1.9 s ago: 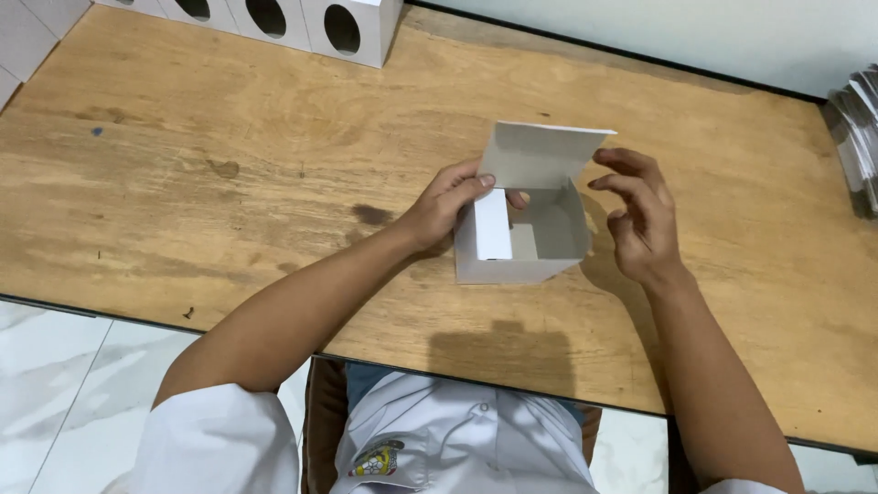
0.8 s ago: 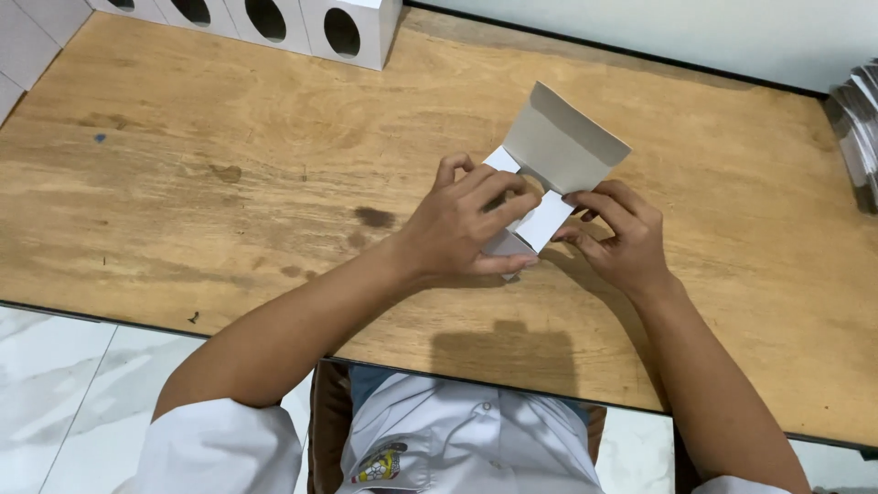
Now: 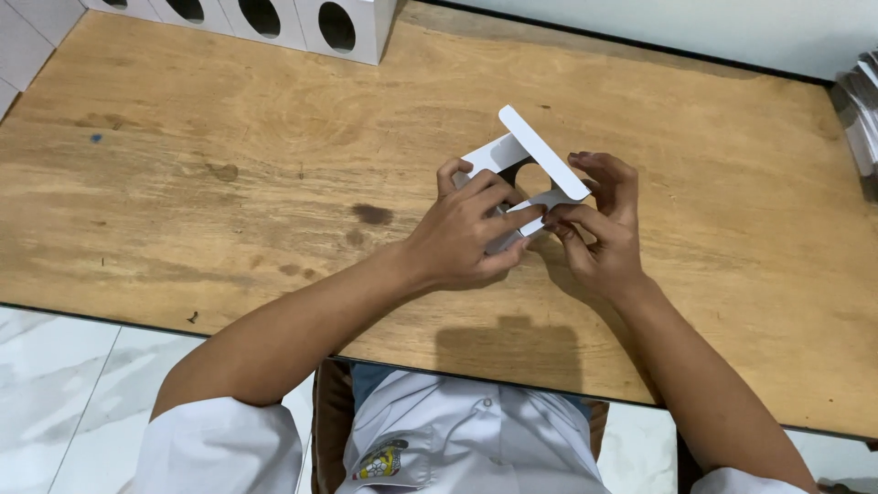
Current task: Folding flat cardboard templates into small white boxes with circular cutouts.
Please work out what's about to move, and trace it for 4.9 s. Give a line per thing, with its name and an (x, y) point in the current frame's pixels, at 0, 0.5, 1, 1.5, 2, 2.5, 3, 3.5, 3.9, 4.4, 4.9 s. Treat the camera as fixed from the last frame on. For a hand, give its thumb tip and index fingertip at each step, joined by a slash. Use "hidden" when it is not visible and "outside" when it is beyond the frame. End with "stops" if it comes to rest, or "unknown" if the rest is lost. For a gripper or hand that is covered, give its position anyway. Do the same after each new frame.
white cardboard box with round cutout: (513, 189) (515, 187) (519, 188) (523, 188) (516, 192) (516, 188) (519, 191) (515, 197) (524, 197) (531, 202) (533, 202)
left hand: (530, 242)/(538, 215) (528, 239)/(543, 217) (526, 240)/(538, 218) (525, 240)/(540, 217) (533, 241)/(524, 221) (539, 241)/(524, 214) (498, 181)/(487, 166) (508, 215)/(503, 174) (522, 232)/(509, 152) (511, 247)/(513, 154) (517, 230)/(519, 165)
right hand: (548, 213)/(549, 218) (569, 202)/(566, 208) (584, 187)/(577, 198) (578, 196)/(573, 204) (537, 215)/(547, 223) (542, 219)/(545, 213) (562, 211)/(569, 201) (534, 246)/(550, 195) (541, 226)/(543, 203) (558, 212)/(559, 204) (549, 218)/(552, 212)

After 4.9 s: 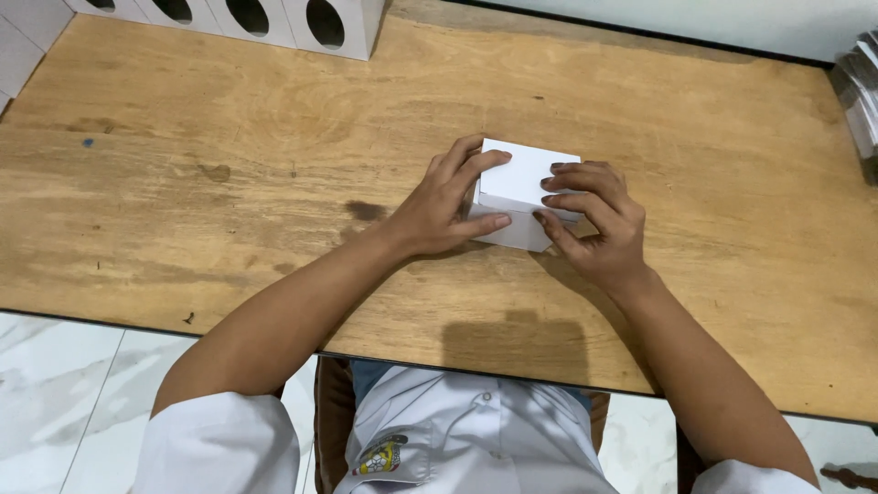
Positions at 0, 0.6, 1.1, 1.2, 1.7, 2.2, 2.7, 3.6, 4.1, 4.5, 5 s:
white cardboard box with round cutout: (524, 193) (523, 195) (519, 162) (515, 162) (518, 161) (519, 164) (478, 131) (183, 54) (75, 22) outside outside
left hand: (509, 223)/(510, 157) (493, 202)/(508, 169) (497, 186)/(499, 174) (503, 192)/(503, 180) (479, 168)/(492, 132) (476, 167)/(493, 149) (445, 133)/(461, 103) (192, 58)/(164, 36) (99, 22)/(50, 14) (83, 28)/(57, 25) (84, 50)/(77, 54)
right hand: (539, 209)/(543, 203) (530, 218)/(533, 218) (586, 186)/(561, 179) (548, 218)/(554, 174) (566, 189)/(562, 167) (541, 203)/(560, 154) (516, 179)/(539, 123) (263, 97)/(272, 42) (168, 73)/(166, 47) (133, 80)/(103, 30) (145, 97)/(115, 37)

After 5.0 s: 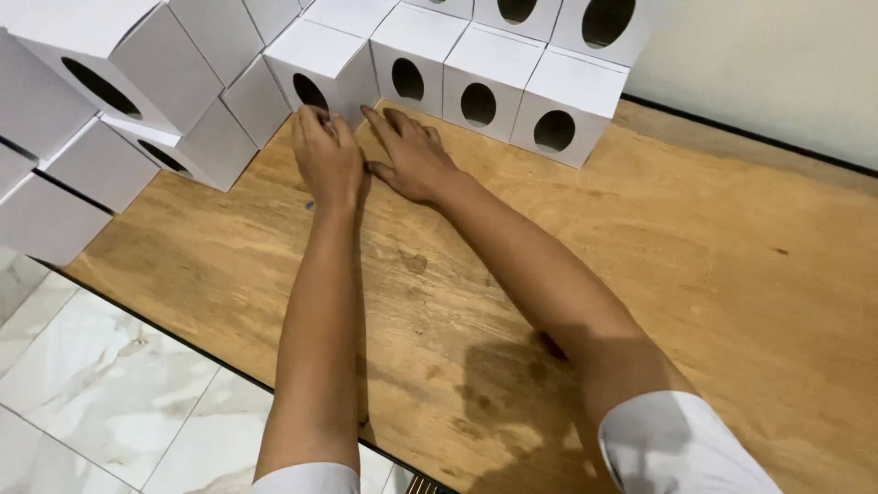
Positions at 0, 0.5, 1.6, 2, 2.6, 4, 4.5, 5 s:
white cardboard box with round cutout: (322, 74) (348, 88) stops
left hand: (336, 120)/(330, 122) (698, 262)/(660, 264) outside outside outside (844, 386)/(863, 328) (796, 346)/(782, 265) (864, 435)/(862, 401)
right hand: (370, 167)/(363, 111) (631, 290)/(638, 267) outside outside outside outside outside outside

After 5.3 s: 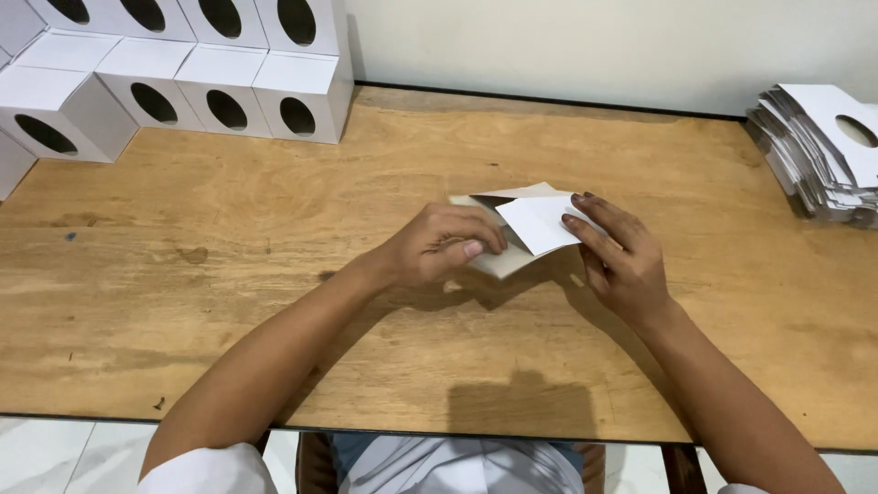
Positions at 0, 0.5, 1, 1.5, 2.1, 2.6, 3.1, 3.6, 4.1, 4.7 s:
white cardboard box template with round cutout: (524, 228) (518, 246) (524, 239) (525, 240) (526, 237) (525, 238) (525, 235) (523, 236) (523, 238) (520, 247)
left hand: (484, 244)/(502, 252) (506, 300)/(509, 311) (522, 299)/(549, 279) (522, 302)/(531, 310) (518, 303)/(552, 276) (513, 304)/(549, 282) (515, 304)/(552, 285) (515, 307)/(550, 286) (520, 301)/(537, 301) (515, 255)/(517, 263)
right hand: (585, 232)/(565, 221) (555, 256)/(531, 246) (538, 269)/(533, 270) (553, 256)/(549, 262) (592, 223)/(587, 231) (591, 220)/(587, 229) (580, 228)/(575, 241) (566, 235)/(564, 247) (549, 257)/(545, 264) (533, 281)/(530, 285)

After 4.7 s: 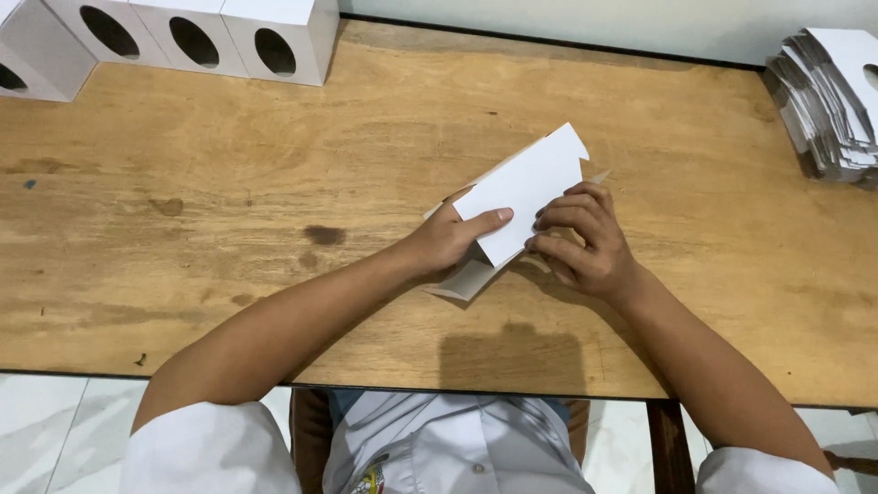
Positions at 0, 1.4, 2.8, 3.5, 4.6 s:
white cardboard box template with round cutout: (519, 203) (501, 191) (500, 191) (501, 193) (513, 199)
left hand: (513, 212)/(515, 221) (491, 262)/(532, 246) (502, 257)/(497, 267) (506, 258)/(504, 265) (524, 245)/(506, 262)
right hand: (531, 240)/(527, 244) (551, 203)/(548, 210) (524, 218)/(525, 228) (515, 228)/(519, 240) (577, 219)/(594, 199)

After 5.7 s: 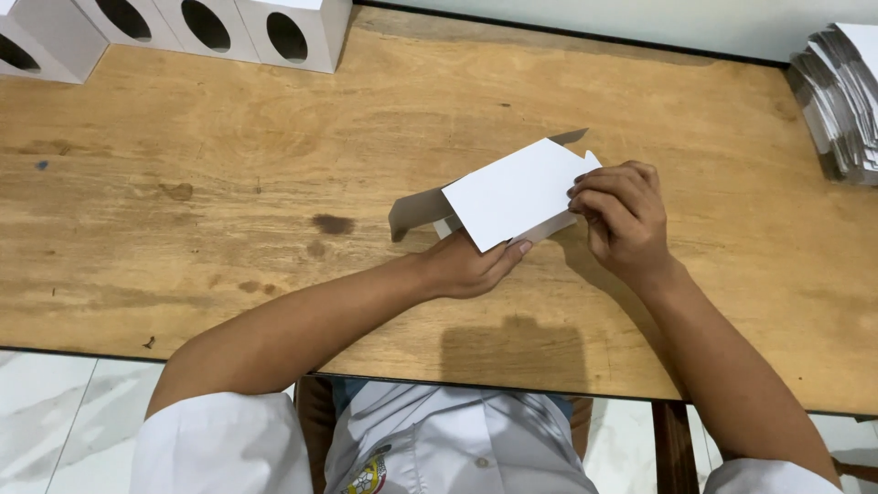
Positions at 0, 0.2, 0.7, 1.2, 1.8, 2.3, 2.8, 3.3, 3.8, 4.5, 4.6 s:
white cardboard box template with round cutout: (516, 196) (517, 199) (510, 197) (507, 194) (512, 204) (518, 201) (493, 192) (493, 206) (499, 201) stops
left hand: (527, 232)/(521, 252) (527, 234)/(521, 255) (531, 237)/(511, 262) (525, 233)/(511, 257) (525, 238)/(528, 251) (513, 235)/(522, 219) (512, 236)/(491, 232) (489, 236)/(471, 225) (429, 276)/(414, 260) (432, 279)/(425, 253) (483, 251)/(481, 216)
right hand: (573, 195)/(575, 204) (567, 201)/(567, 209) (558, 196)/(557, 214) (543, 205)/(544, 216) (524, 232)/(531, 231) (535, 236)/(533, 239) (562, 200)/(564, 196) (542, 221)/(538, 223) (524, 225)/(522, 233) (593, 180)/(583, 149) (593, 190)/(587, 153)

